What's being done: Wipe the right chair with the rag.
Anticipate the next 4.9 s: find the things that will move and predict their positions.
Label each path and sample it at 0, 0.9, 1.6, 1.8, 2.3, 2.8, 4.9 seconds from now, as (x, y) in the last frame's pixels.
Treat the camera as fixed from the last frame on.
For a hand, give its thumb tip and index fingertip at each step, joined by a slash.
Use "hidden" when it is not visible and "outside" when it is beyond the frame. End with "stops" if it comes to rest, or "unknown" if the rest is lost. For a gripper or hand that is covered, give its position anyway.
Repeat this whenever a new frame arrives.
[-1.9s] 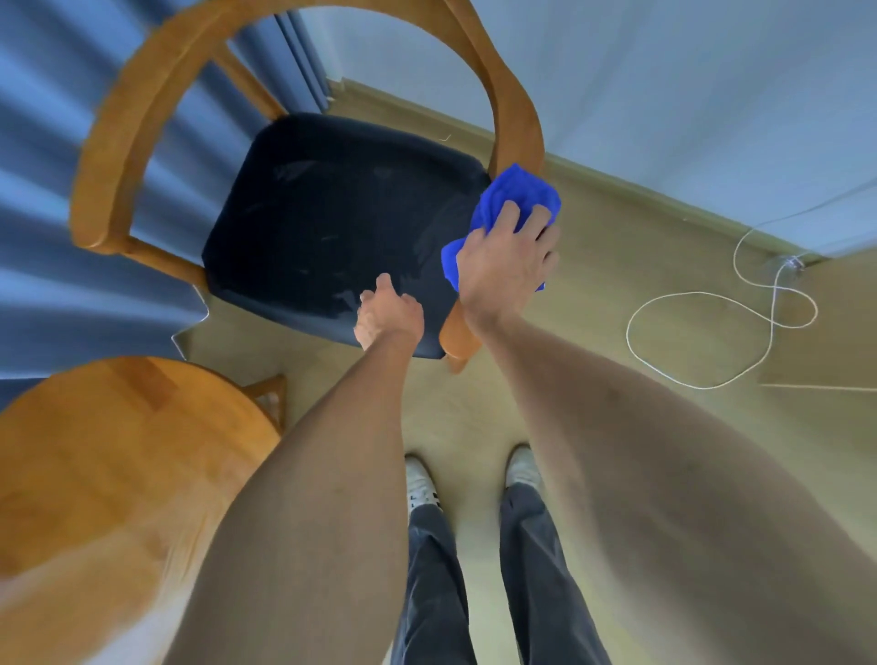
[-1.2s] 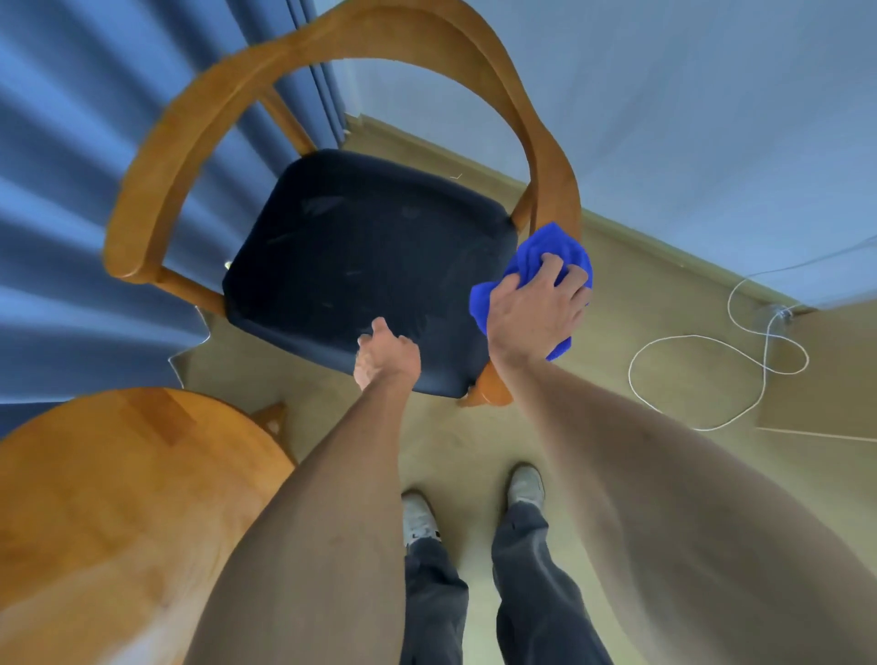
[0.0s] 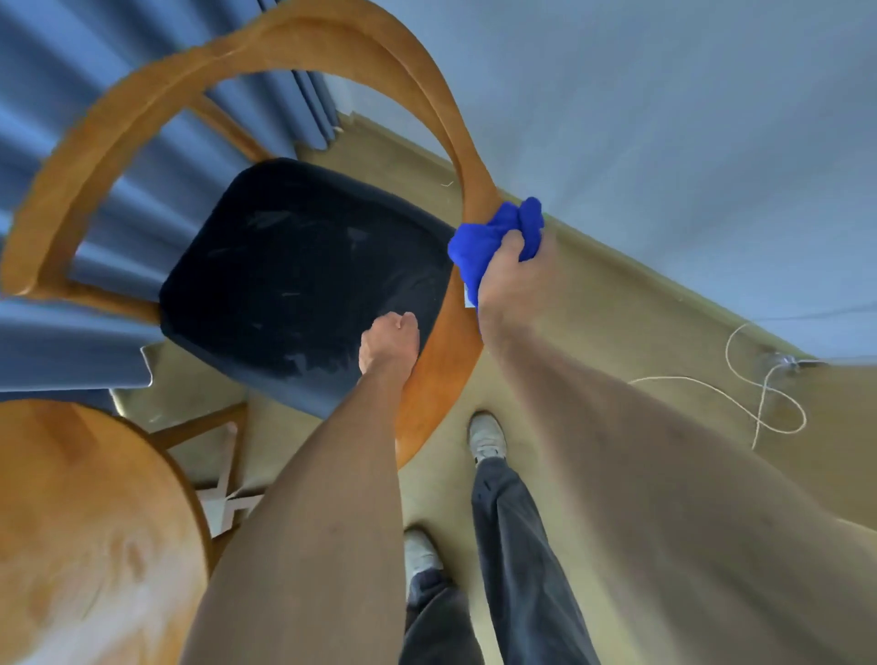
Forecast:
blue rag: (491, 247) (458, 349) (477, 191) (460, 158) (432, 116) (351, 84) (162, 130)
left hand: (401, 317)/(408, 341) (421, 344)/(435, 361) (399, 128)/(374, 138) (386, 84)/(356, 69) (333, 64)/(311, 63) (292, 62)/(269, 62) (256, 247)/(250, 247)
right hand: (517, 237)/(510, 239) (509, 356)/(500, 362) (506, 128)/(494, 155) (472, 82)/(477, 104) (413, 43)/(425, 50) outside/(347, 17) (127, 125)/(127, 118)

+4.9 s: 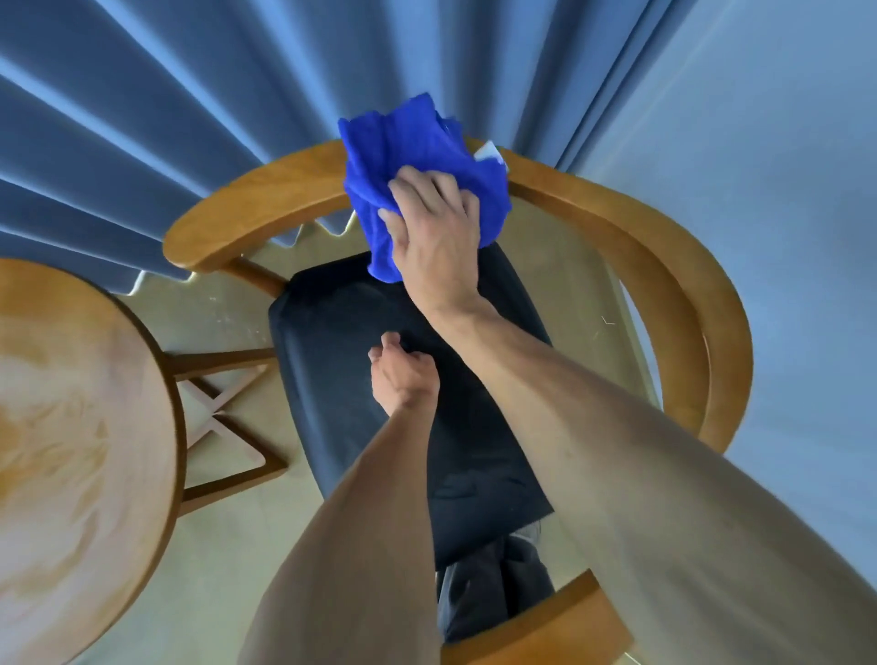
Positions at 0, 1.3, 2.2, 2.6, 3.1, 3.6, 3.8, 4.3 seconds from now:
blue rag: (418, 175) (500, 327) (500, 327) (500, 327) (500, 327) (532, 332) (552, 355) (619, 453)
left hand: (405, 356)/(401, 339) (397, 446)/(403, 399) (462, 564)/(469, 521) (465, 528)/(475, 483) (517, 416)/(498, 351) (539, 415)/(534, 367) (563, 427)/(559, 356) (627, 522)/(640, 476)
right hand: (393, 205)/(398, 191) (461, 479)/(483, 458) (565, 616)/(690, 657) (655, 606)/(783, 638) (701, 596)/(782, 637) (741, 606)/(729, 635) (747, 615)/(726, 637) (743, 613)/(723, 642)

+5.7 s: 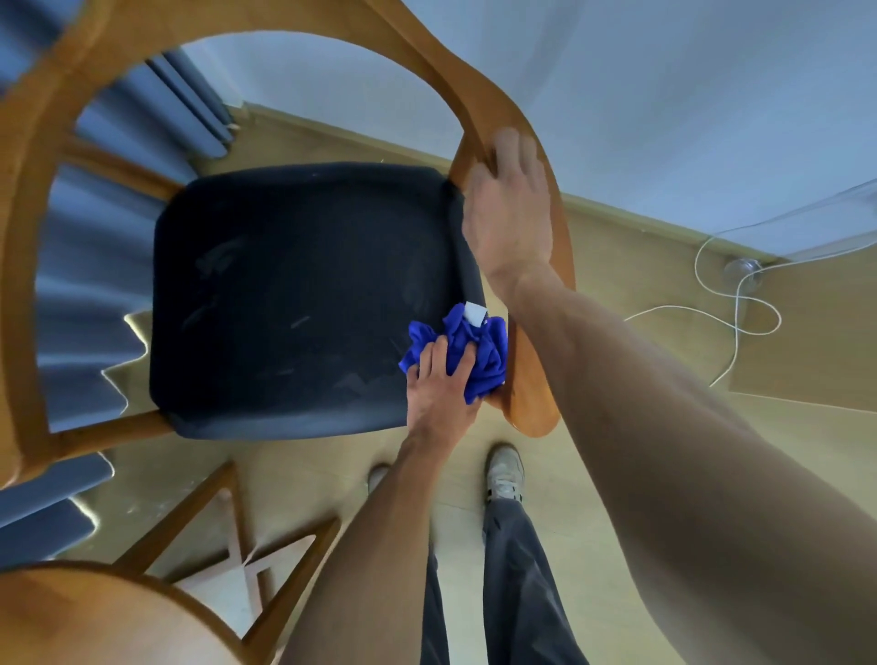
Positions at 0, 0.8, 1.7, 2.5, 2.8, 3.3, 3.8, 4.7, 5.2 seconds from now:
blue rag: (459, 350) (358, 400) (187, 313) (425, 255) (418, 240) (393, 195) (225, 164) (409, 154) (250, 175)
left hand: (474, 403)/(463, 352) (383, 429)/(346, 401) (193, 328)/(150, 316) (430, 273)/(431, 241) (412, 246)/(413, 219) (389, 193)/(384, 165) (216, 159)/(192, 151) (419, 144)/(427, 129) (244, 190)/(226, 160)
right hand: (487, 186)/(487, 178) (493, 202)/(493, 186) (444, 318)/(469, 298) (484, 315)/(491, 315) (446, 298)/(478, 295) stops

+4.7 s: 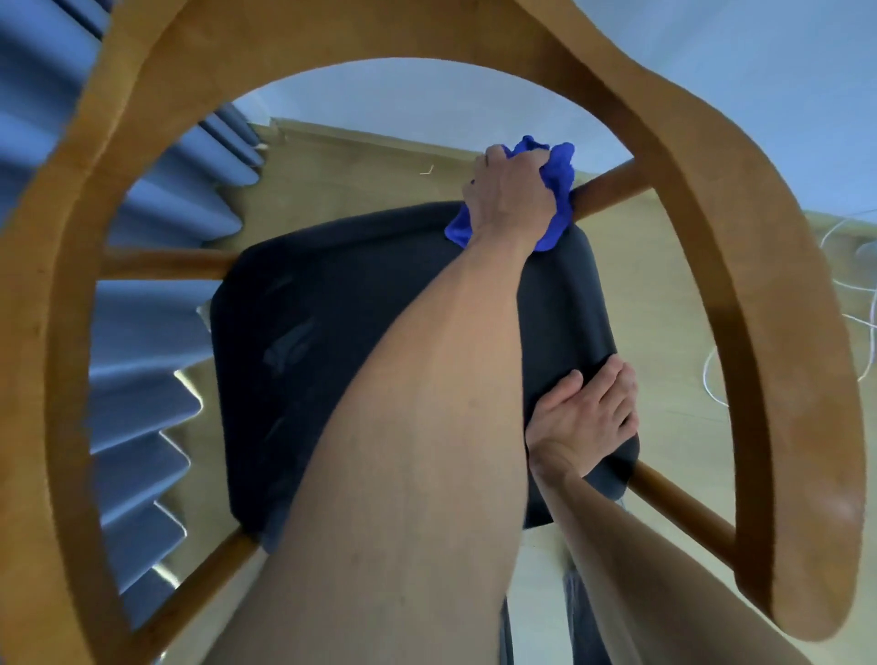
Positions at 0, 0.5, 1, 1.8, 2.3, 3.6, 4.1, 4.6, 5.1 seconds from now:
blue rag: (523, 192) (337, 237) (348, 416) (488, 545) (453, 518) (393, 462) (423, 462) stops
wooden armchair with black seat: (418, 363) (418, 363) (418, 363) (418, 363) (418, 363) (418, 363) (402, 378) (411, 379) (361, 428)
left hand: (536, 178)/(543, 153) (316, 265)/(289, 227) (364, 477)/(333, 457) (497, 626)/(465, 591) (431, 606)/(398, 577) (460, 565)/(434, 536) (732, 556)/(729, 548) (758, 601)/(758, 608) outside
right hand: (579, 375)/(619, 363) (577, 378)/(617, 364) (571, 419)/(607, 382) (585, 569)/(578, 531) (491, 580)/(517, 582) (691, 479)/(700, 421) (761, 369)/(782, 299) (788, 408)/(819, 337) (699, 554)/(696, 504)

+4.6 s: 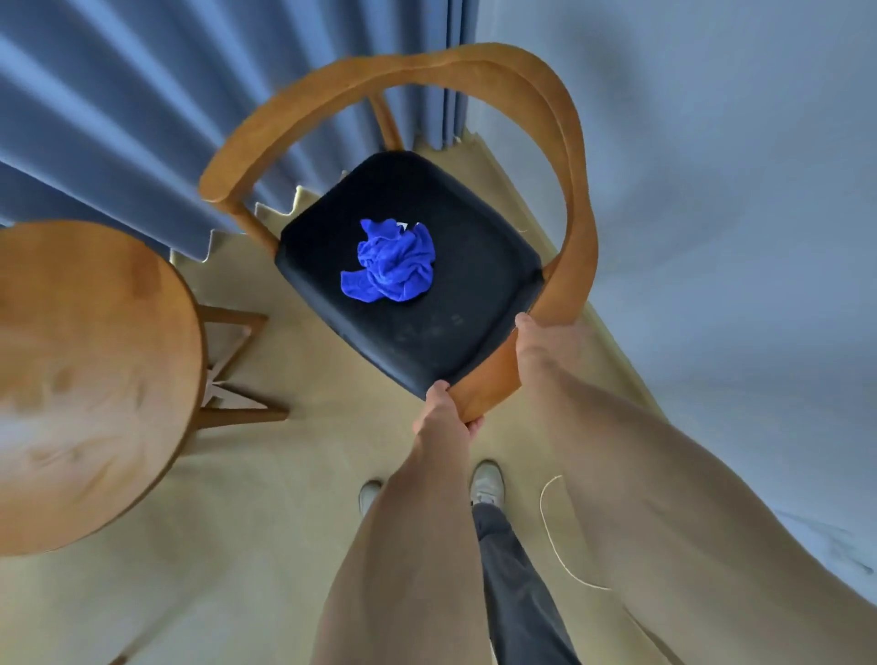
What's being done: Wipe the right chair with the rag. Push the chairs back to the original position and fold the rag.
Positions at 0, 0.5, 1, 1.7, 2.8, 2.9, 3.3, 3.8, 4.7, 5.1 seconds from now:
blue rag: (392, 261) (392, 261) (392, 261) (311, 247) (33, 289) (6, 332) (20, 387) (23, 403) stops
wooden armchair with black seat: (411, 267) (371, 262) (361, 266) stops
left hand: (451, 377)/(447, 404) (319, 407)/(313, 407) (269, 354)/(249, 352) (298, 284)/(299, 286) (15, 324)/(19, 301) outside outside outside outside outside
right hand: (519, 313)/(557, 327) (450, 334)/(466, 355) (374, 308)/(387, 269) (349, 265)/(363, 240) (80, 294)/(67, 287) (52, 342)/(37, 337) (34, 427)/(57, 403) outside outside outside

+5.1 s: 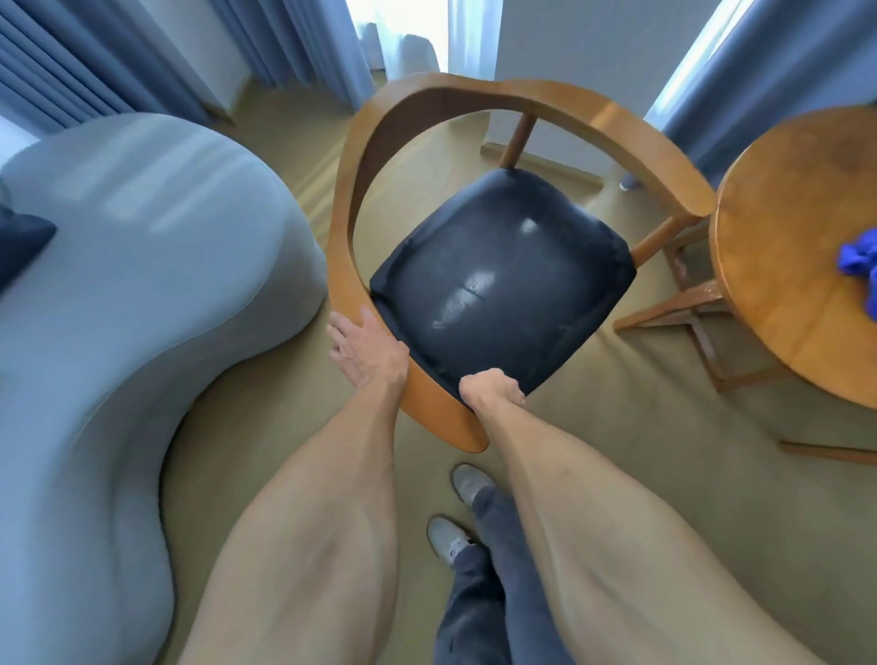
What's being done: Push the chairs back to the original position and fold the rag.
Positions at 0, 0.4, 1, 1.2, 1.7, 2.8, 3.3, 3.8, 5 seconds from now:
blue rag: (862, 265) (862, 265) (862, 265) (862, 265) (862, 265) (862, 265) (862, 265) (862, 265) outside
wooden armchair with black seat: (503, 281) (503, 283) (497, 284) (499, 284) (538, 270) (590, 197) (593, 191) (599, 181) (741, 183)
left hand: (380, 343)/(368, 323) (401, 301)/(402, 309) (432, 324)/(420, 327) (431, 330)/(412, 336) (488, 335)/(472, 346) (555, 266)/(544, 272) (543, 263)/(535, 272) (545, 263)/(534, 270) outside
right hand: (474, 388)/(487, 391) (443, 349)/(448, 358) (453, 359)/(449, 373) (467, 352)/(457, 373) (541, 343)/(534, 373) (617, 266)/(614, 289) (600, 274)/(597, 291) (602, 276)/(599, 289) outside

